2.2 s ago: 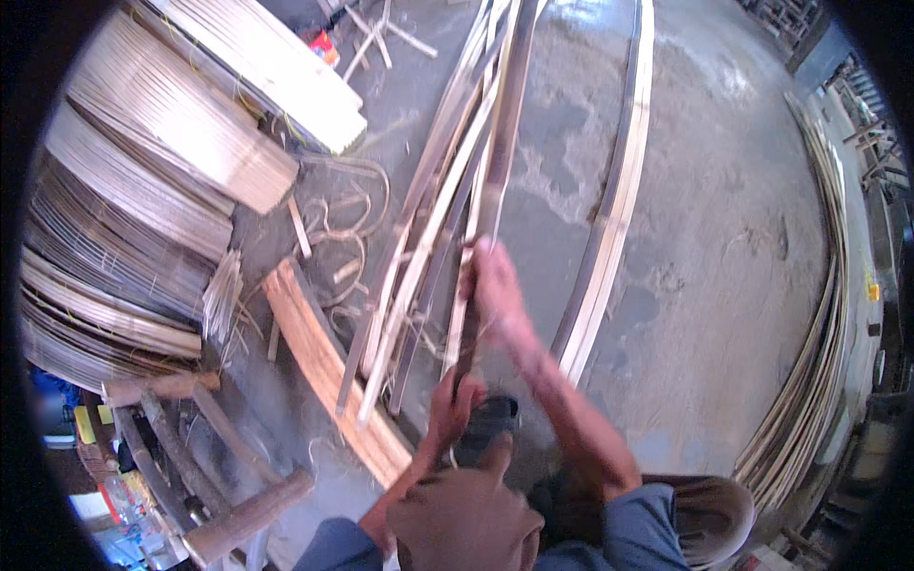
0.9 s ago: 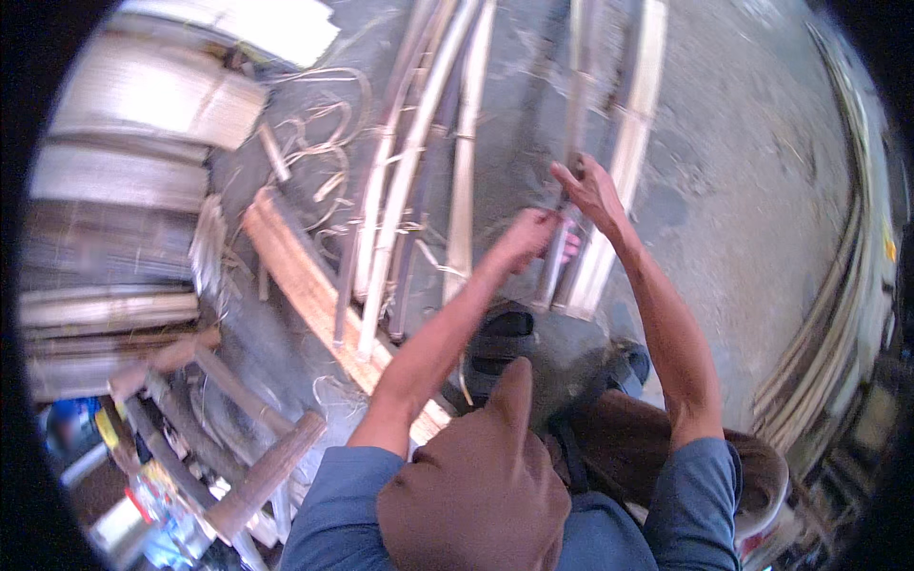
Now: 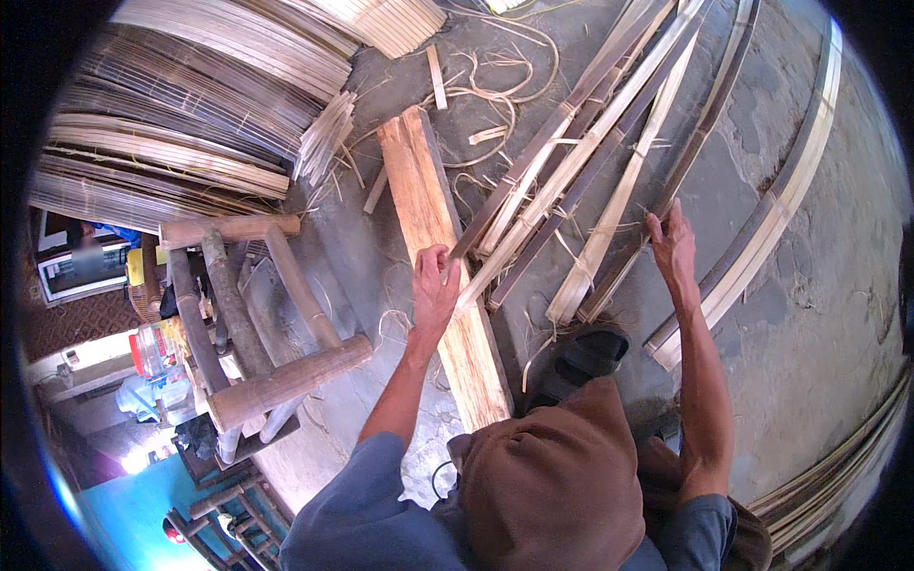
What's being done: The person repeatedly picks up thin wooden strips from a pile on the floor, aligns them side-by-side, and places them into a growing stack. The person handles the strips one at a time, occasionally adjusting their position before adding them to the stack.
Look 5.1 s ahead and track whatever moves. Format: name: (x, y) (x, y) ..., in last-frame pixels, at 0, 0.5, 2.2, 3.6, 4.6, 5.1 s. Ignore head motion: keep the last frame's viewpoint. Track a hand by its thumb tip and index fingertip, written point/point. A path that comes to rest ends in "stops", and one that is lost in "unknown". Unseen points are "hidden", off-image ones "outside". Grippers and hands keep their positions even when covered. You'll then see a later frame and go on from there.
tied bundle of dark bamboo strips: (700, 136) (755, 113) stops
long dark bamboo strip bunch: (593, 140) (582, 152) (644, 98) (733, 139) (702, 73) (712, 122)
left hand: (463, 270)/(447, 252) (473, 289)/(474, 280) (513, 248)/(521, 255) (639, 292)/(635, 314) (454, 255)/(432, 179) (505, 192)/(469, 138)
right hand: (653, 217)/(667, 203) (662, 226)/(678, 207) (523, 268)/(527, 249) (718, 167)/(706, 166) (699, 86)/(711, 80) (528, 135)/(537, 157)

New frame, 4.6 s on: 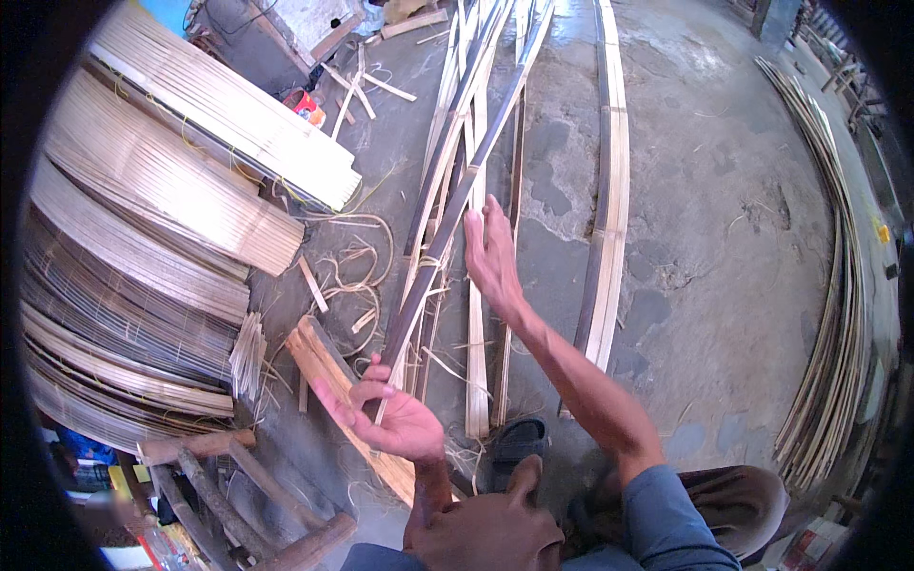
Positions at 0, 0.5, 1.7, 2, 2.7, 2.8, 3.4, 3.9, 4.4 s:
long dark bamboo strip bunch: (454, 211) (501, 226) (504, 209) (505, 197) (509, 193) (502, 230) (477, 277) (358, 422) (411, 325)
left hand: (346, 416)/(321, 374) (361, 367)/(331, 341) (343, 397)/(327, 372) (332, 470)/(329, 450) (453, 345)/(453, 362) (453, 404)/(454, 415) (449, 449)/(456, 452) (438, 440)/(443, 435) (427, 470)/(433, 466)
right hand: (468, 214)/(483, 197) (373, 319)/(393, 327) (488, 253)/(492, 246) (472, 265)/(457, 282) (474, 358)/(464, 379) (536, 274)/(510, 300) (464, 180)/(455, 216) (225, 462)/(239, 441) (395, 198)/(391, 242)

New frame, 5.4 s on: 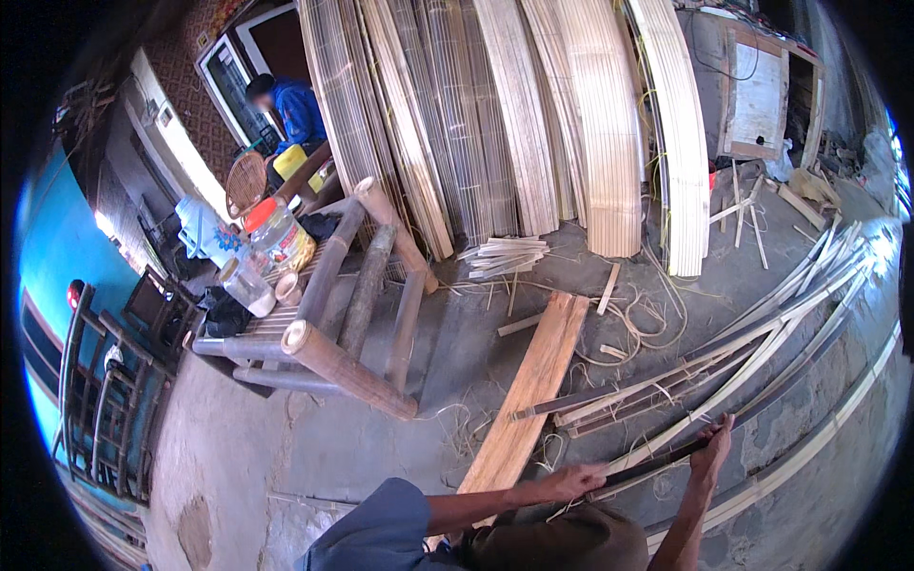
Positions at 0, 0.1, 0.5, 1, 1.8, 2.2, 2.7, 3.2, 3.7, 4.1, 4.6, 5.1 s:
long dark bamboo strip bunch: (628, 471) (591, 484) (605, 476) (603, 463) (611, 455) (643, 409) (648, 425) (619, 463) (648, 471) (640, 473) (598, 473) (620, 444)
left hand: (606, 474)/(601, 473) (574, 446)/(577, 435) (542, 328)/(548, 319) (565, 473)/(556, 470) (582, 474)/(582, 468) (563, 461)/(558, 467) (650, 415)/(642, 417) (573, 493)/(560, 499) (630, 472)/(617, 479) (610, 484)/(604, 489) (605, 479)/(595, 487) (655, 402)/(650, 429)
right hand: (733, 417)/(722, 412) (720, 418)/(707, 415) (722, 403)/(712, 400) (710, 421)/(699, 421) (681, 358)/(666, 367) (713, 330)/(686, 352) (598, 435)/(570, 445) (750, 424)/(725, 416) (737, 417)/(716, 410) (700, 406)/(680, 430) (587, 411)/(585, 415) (640, 451)/(626, 444)

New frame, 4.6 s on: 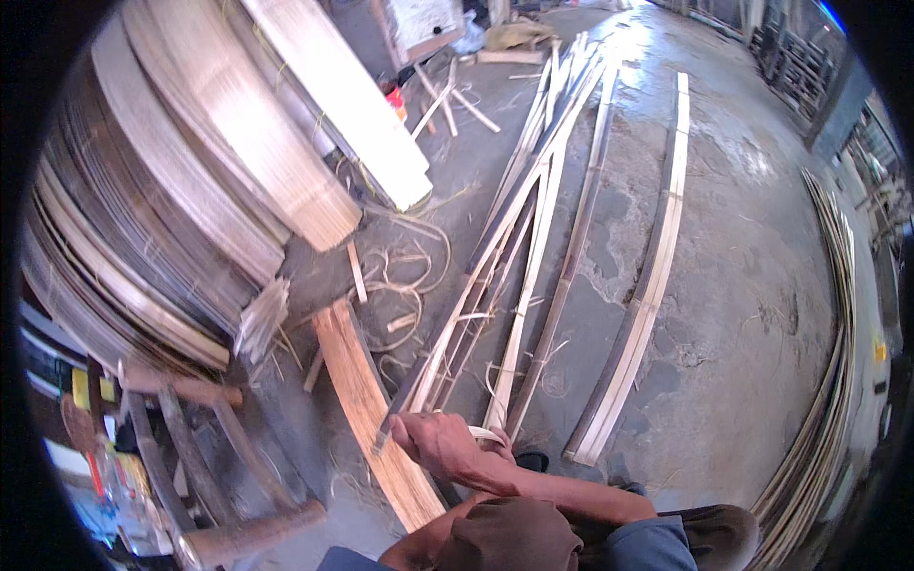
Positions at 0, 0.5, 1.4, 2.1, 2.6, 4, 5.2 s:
long dark bamboo strip bunch: (486, 434) (481, 393) (309, 421) (535, 285) (515, 246) (596, 269) (584, 291)
left hand: (503, 424)/(505, 432) (473, 338)/(494, 357) (495, 439)/(483, 440) (495, 440)/(497, 452) (492, 259)/(508, 269) (535, 348)/(533, 337) (528, 422)/(521, 415)
right hand: (410, 413)/(415, 414) (503, 384)/(491, 383) (348, 437)/(353, 423) (557, 253)/(529, 278) (462, 401)/(455, 398) (576, 313)/(564, 317) (559, 355)/(555, 360)

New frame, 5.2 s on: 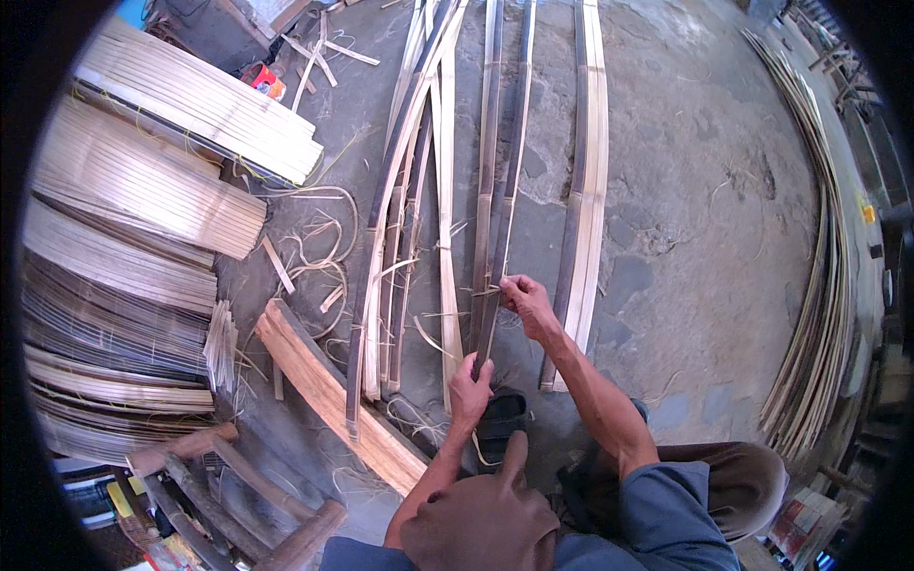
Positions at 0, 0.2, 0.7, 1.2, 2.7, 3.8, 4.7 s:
long dark bamboo strip bunch: (508, 200) (508, 195) (512, 189) (509, 190) (518, 188) (574, 169) (660, 141)
left hand: (490, 363)/(484, 355) (482, 360)/(476, 357) (486, 357)/(484, 355) (481, 348)/(483, 349) (498, 354)/(496, 353) (556, 328)/(541, 350) (647, 232)/(649, 238)
right hand: (503, 278)/(501, 285) (501, 275)/(502, 282) (510, 265)/(502, 278) (504, 278)/(499, 281) (515, 298)/(503, 285) (581, 344)/(570, 349) (618, 340)/(609, 341)

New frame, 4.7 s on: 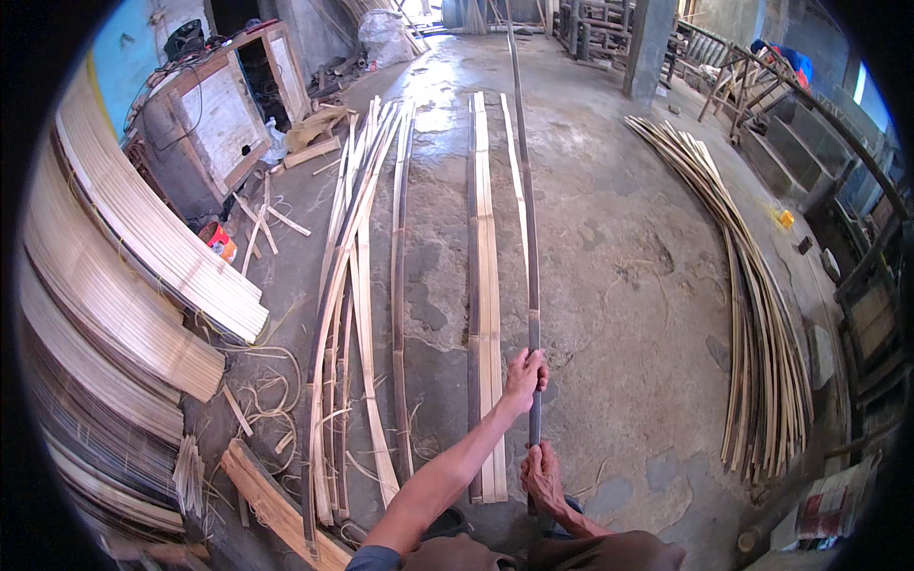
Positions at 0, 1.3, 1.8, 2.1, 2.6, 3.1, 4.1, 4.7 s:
long dark bamboo strip bunch: (533, 271) (553, 313) (503, 307) (506, 343) (505, 344) (505, 349) (505, 345) (507, 326)
left hand: (538, 351)/(543, 356) (506, 467)/(500, 439) (498, 468)/(498, 440) stops
right hand: (533, 447)/(526, 450) (552, 440)/(562, 423) (509, 452)/(516, 434) (513, 451)/(519, 431) (511, 444)/(515, 425) (512, 443)/(518, 425) (509, 455)/(517, 426) (560, 443)/(573, 437)

